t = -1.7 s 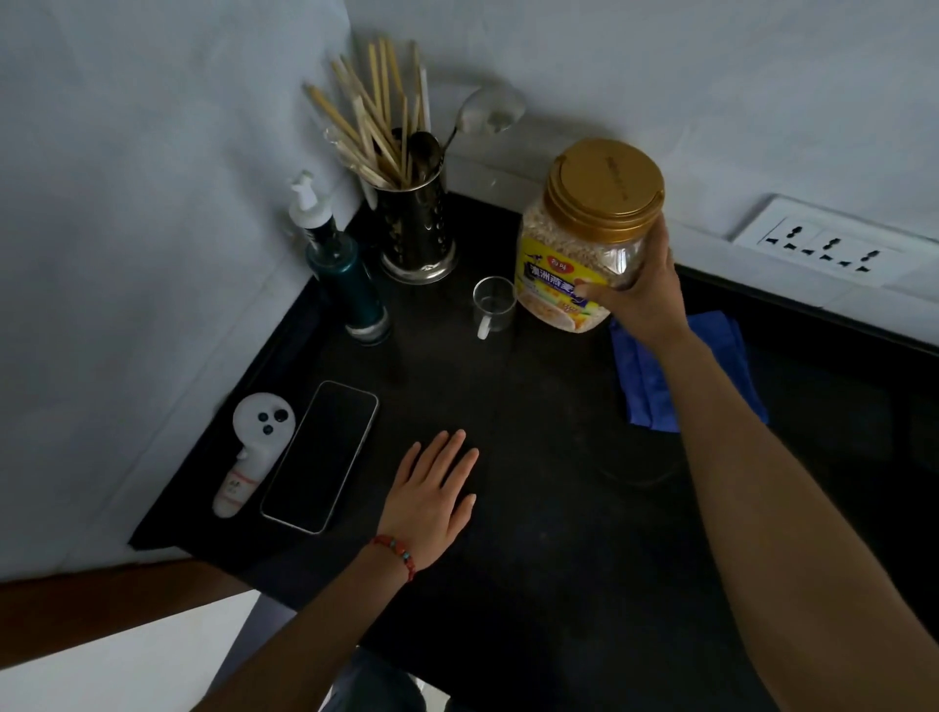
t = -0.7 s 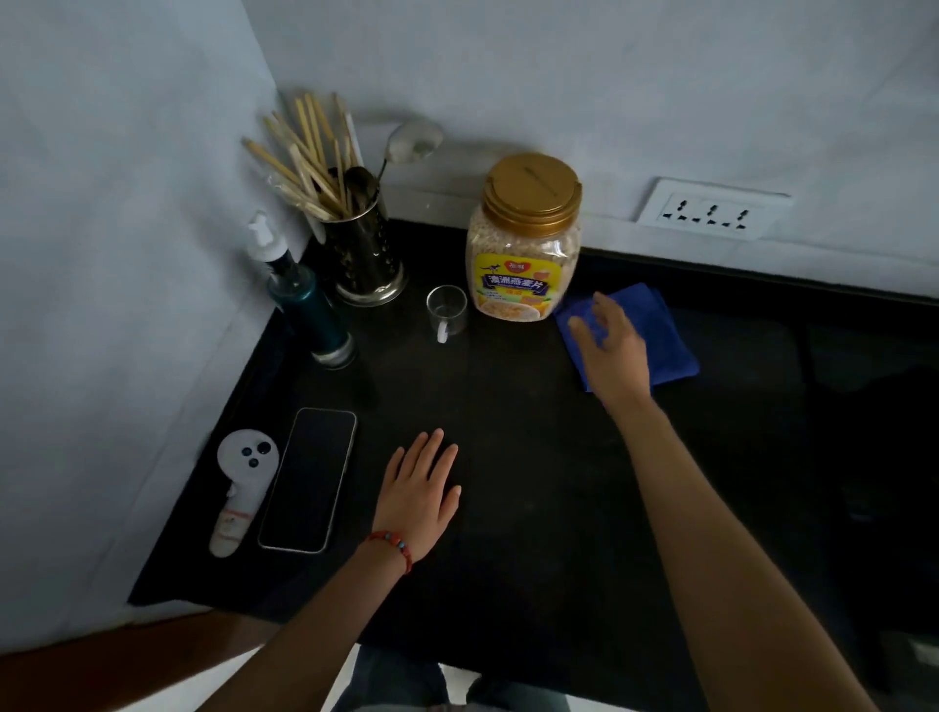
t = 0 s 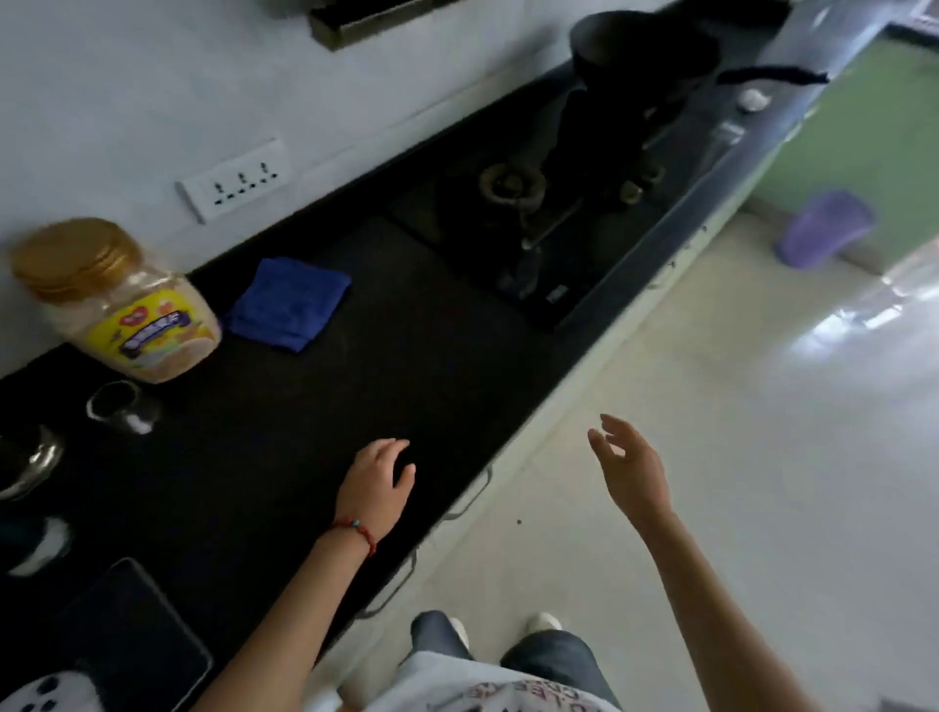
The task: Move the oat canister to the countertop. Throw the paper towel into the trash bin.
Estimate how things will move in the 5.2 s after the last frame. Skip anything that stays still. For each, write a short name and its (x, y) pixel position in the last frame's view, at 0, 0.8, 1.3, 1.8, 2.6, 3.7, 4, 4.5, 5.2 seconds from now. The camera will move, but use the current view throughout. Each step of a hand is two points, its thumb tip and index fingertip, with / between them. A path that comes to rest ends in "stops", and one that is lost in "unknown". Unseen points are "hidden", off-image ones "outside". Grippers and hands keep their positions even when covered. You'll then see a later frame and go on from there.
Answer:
crumpled white paper towel: (753, 100) (753, 100) (753, 100) (753, 100) (753, 100) (757, 96) (740, 112) (772, 99) (929, 118)
left hand: (410, 459)/(405, 436) (699, 495)/(688, 497) (727, 380)/(733, 386) (870, 261)/(874, 267) (802, 201)/(812, 200) (825, 193)/(832, 188) (821, 197)/(830, 191) (800, 190)/(810, 185) (828, 140)/(840, 138)
right hand: (589, 430)/(597, 415) (934, 643)/(923, 642) outside outside (923, 199)/(915, 206) (781, 80)/(765, 79) (759, 99)/(742, 96) (786, 91)/(778, 90) (931, 118)/(931, 120)

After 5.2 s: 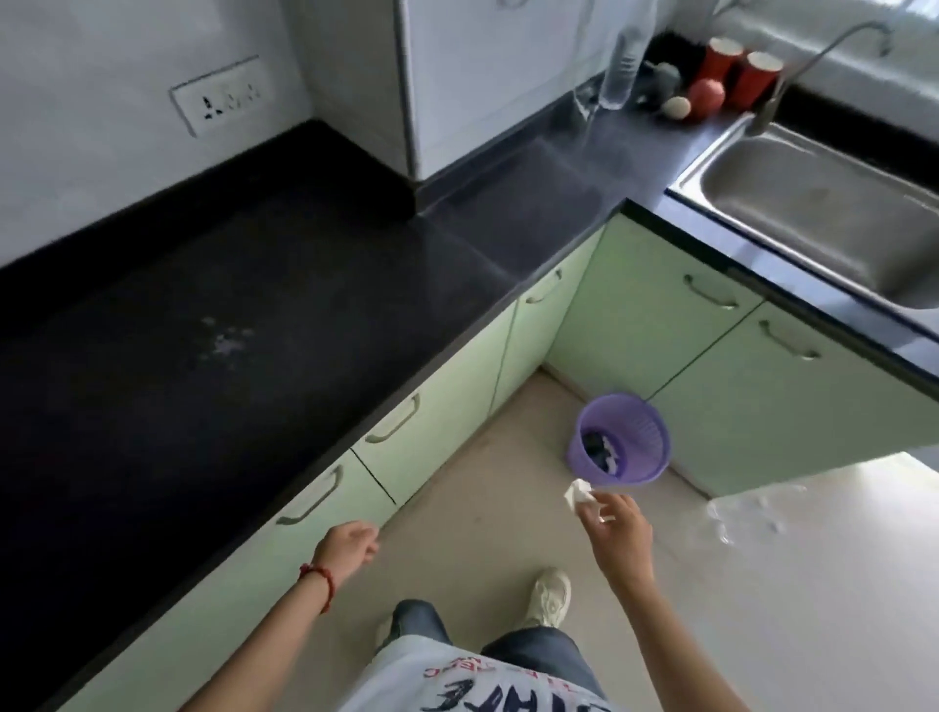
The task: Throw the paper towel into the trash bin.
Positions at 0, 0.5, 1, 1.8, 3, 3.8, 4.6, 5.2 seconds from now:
crumpled white paper towel: (582, 496) (736, 495) (711, 427) (676, 376) hidden hidden hidden hidden
left hand: (373, 532)/(378, 548) (532, 460)/(536, 468) (567, 397)/(573, 405) (579, 406)/(589, 408) (537, 669)/(553, 670) outside outside unknown
right hand: (580, 505)/(586, 501) (736, 500)/(734, 500) (711, 433)/(708, 435) (706, 410)/(707, 414) (642, 458)/(633, 467) outside outside outside

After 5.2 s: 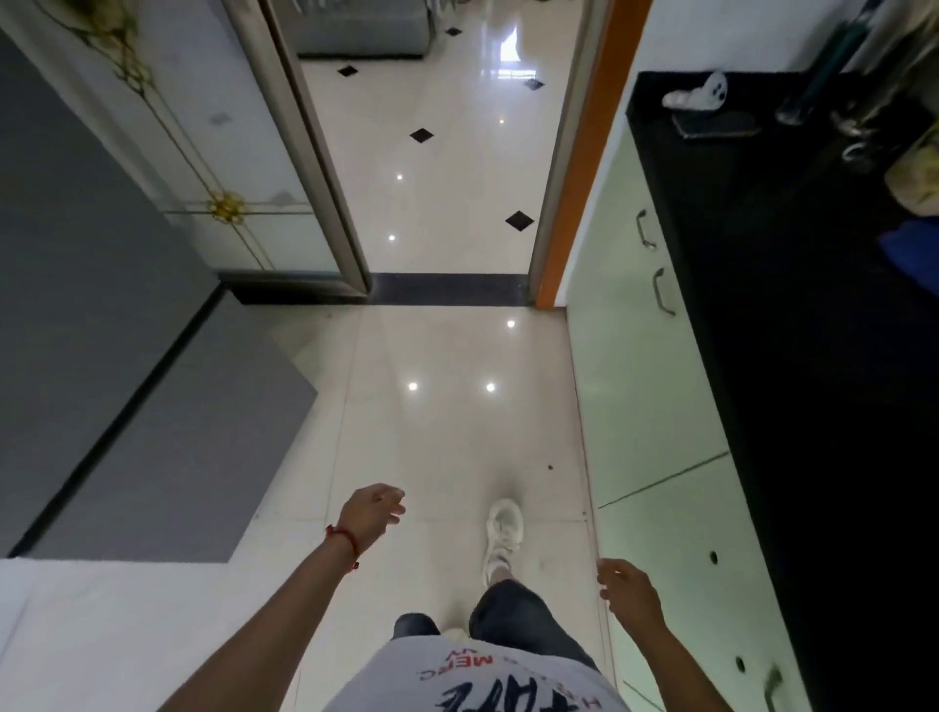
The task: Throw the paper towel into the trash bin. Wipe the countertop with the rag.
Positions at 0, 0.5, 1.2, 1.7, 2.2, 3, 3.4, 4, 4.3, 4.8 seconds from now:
blue rag: (914, 254) (914, 254) (914, 254) (914, 254) outside (872, 274) (841, 273) (648, 371) (451, 451) (334, 590)
left hand: (400, 494)/(407, 500) (444, 338)/(447, 347) (639, 173)/(643, 183) (732, 235)/(751, 228) (737, 235)/(753, 231) (741, 231)/(756, 228) (727, 238)/(745, 237) (701, 301)/(703, 329) (608, 393)/(611, 410) (580, 526)/(571, 514)
right hand: (596, 567)/(589, 571) (608, 334)/(603, 336) (711, 267)/(717, 249) (857, 271)/(868, 279) (901, 263)/(931, 261) (829, 277)/(865, 268) (810, 273)/(830, 280) (622, 378)/(637, 386) (431, 460)/(443, 468) (306, 597)/(320, 599)

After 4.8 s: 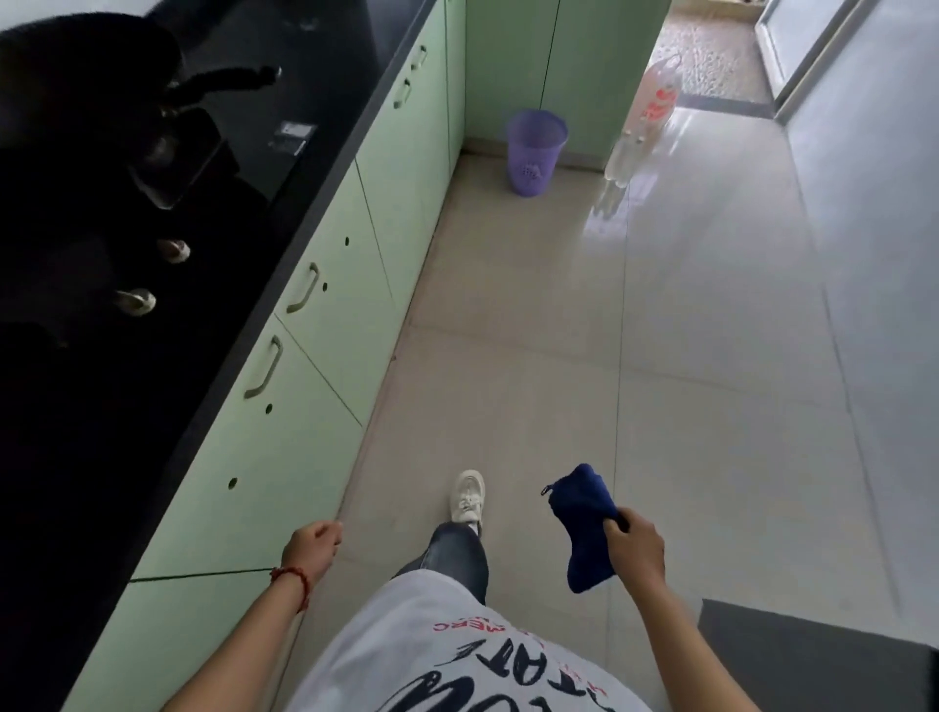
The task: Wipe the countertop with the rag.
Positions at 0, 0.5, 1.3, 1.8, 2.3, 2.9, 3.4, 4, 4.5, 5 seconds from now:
blue rag: (587, 526) (622, 333) (601, 146) (526, 40) outside outside (307, 12) (274, 31) (267, 43) (301, 29)
left hand: (339, 530)/(342, 545) (447, 306)/(448, 316) (454, 219)/(460, 222) (453, 64)/(456, 75) (397, 8)/(394, 14) (348, 57)/(331, 72) (349, 63)/(332, 81) stops
right hand: (612, 524)/(599, 520) (642, 341)/(631, 339) (614, 146)/(605, 149) (536, 46)/(530, 47) outside (359, 1)/(344, 11) (311, 28)/(292, 17) (282, 47)/(259, 38) (278, 60)/(253, 52) (316, 45)/(289, 41)

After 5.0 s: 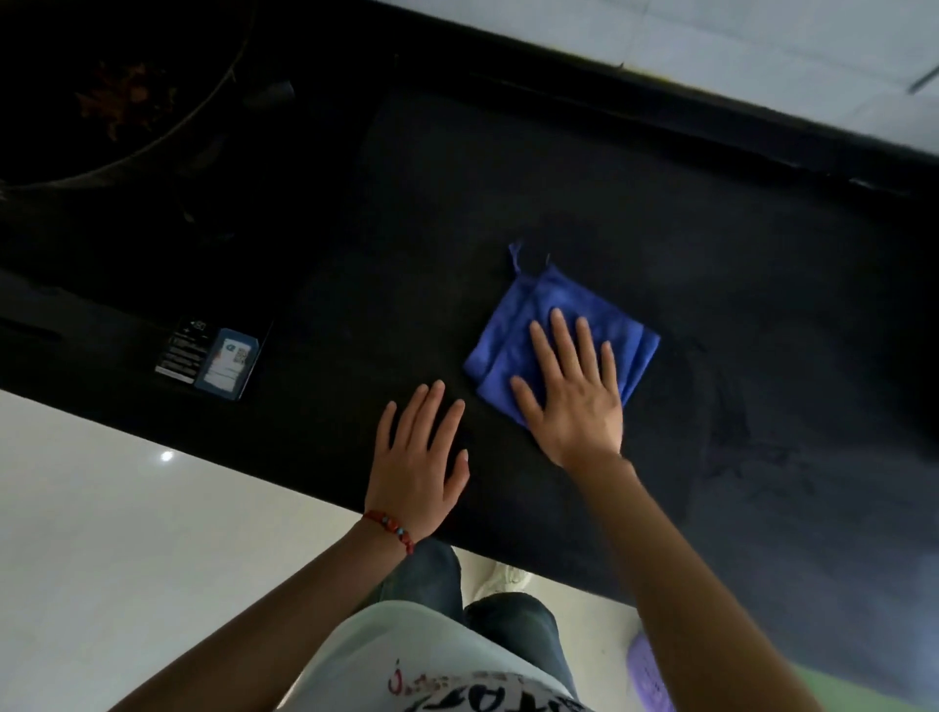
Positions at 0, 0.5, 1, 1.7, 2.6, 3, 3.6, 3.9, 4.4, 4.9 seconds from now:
blue rag: (560, 348) (611, 381) (634, 313) (585, 380) (544, 393) (280, 506) (99, 582) outside outside outside
left hand: (460, 448)/(452, 401) (460, 449)/(452, 404) (460, 448)/(450, 405) (459, 450)/(451, 406) (397, 530)/(384, 491) (170, 679)/(151, 643) outside outside outside outside
right hand: (517, 381)/(539, 324) (571, 409)/(592, 356) (580, 328)/(615, 286) (541, 408)/(573, 349) (521, 419)/(534, 396) (261, 524)/(258, 481) (66, 580)/(78, 558) outside outside outside

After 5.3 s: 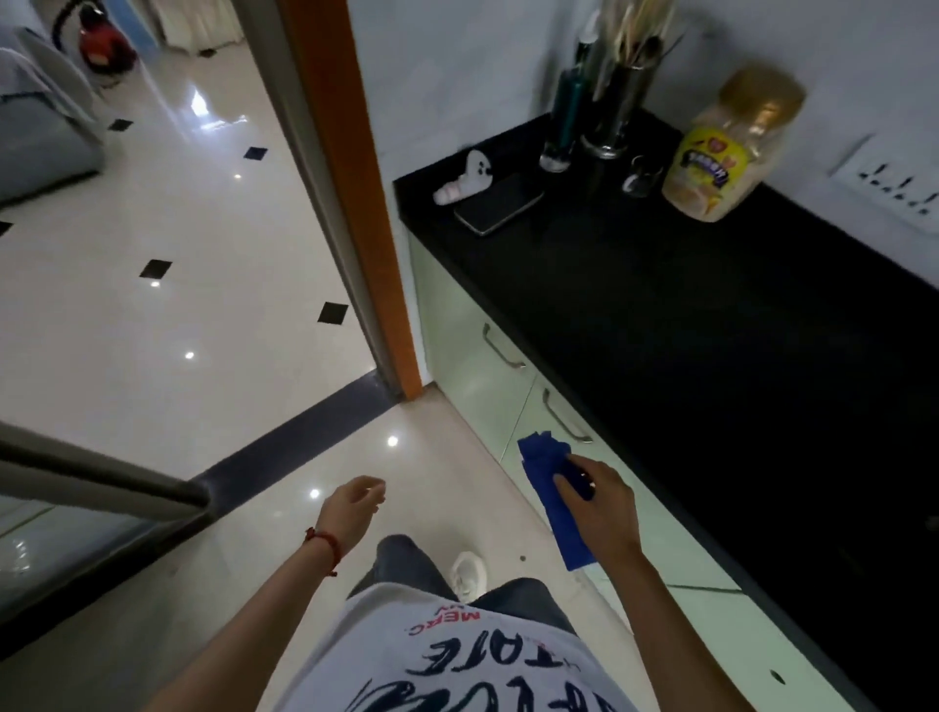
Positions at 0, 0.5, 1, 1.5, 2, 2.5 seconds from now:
blue rag: (559, 496) (654, 343) (674, 318) (677, 298) (714, 294) (704, 293)
left hand: (380, 487)/(384, 485) (542, 300)/(548, 291) (548, 302)/(551, 297) (550, 302)/(557, 291) stops
right hand: (559, 478)/(564, 457) (663, 332)/(682, 318) (640, 314)/(666, 311) (645, 301)/(666, 286) (678, 297)/(705, 275) (669, 307)/(695, 287)

